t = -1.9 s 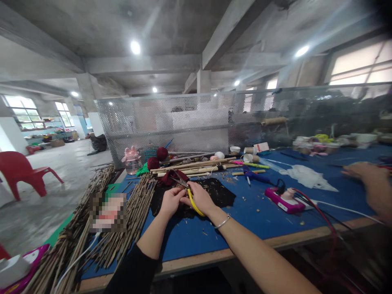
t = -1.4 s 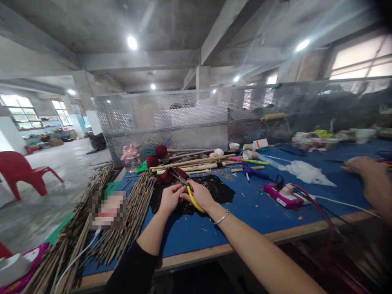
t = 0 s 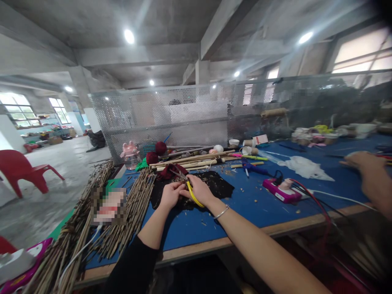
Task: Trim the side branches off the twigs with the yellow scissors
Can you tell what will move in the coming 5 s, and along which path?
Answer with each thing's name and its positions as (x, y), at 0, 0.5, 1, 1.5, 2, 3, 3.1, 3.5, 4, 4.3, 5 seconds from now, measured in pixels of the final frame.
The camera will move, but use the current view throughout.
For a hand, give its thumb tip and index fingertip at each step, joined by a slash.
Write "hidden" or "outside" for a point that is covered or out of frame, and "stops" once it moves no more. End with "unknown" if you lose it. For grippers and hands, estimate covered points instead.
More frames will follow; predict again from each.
left hand: (186, 186)/(187, 186) (186, 185)/(188, 184) (185, 184)/(186, 182) (185, 184)/(187, 189) (184, 184)/(187, 185) (181, 181)/(180, 181) (180, 181)/(181, 181) (183, 183)/(184, 183) stops

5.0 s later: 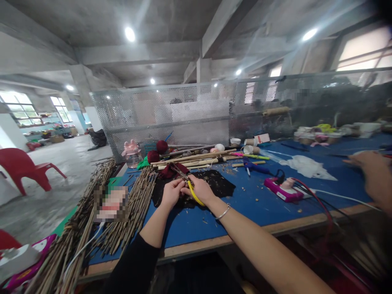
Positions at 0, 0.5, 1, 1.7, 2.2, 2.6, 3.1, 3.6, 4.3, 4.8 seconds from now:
left hand: (186, 182)/(187, 182) (184, 181)/(187, 181) (179, 179)/(181, 177) (185, 183)/(188, 184) (184, 182)/(187, 183) stops

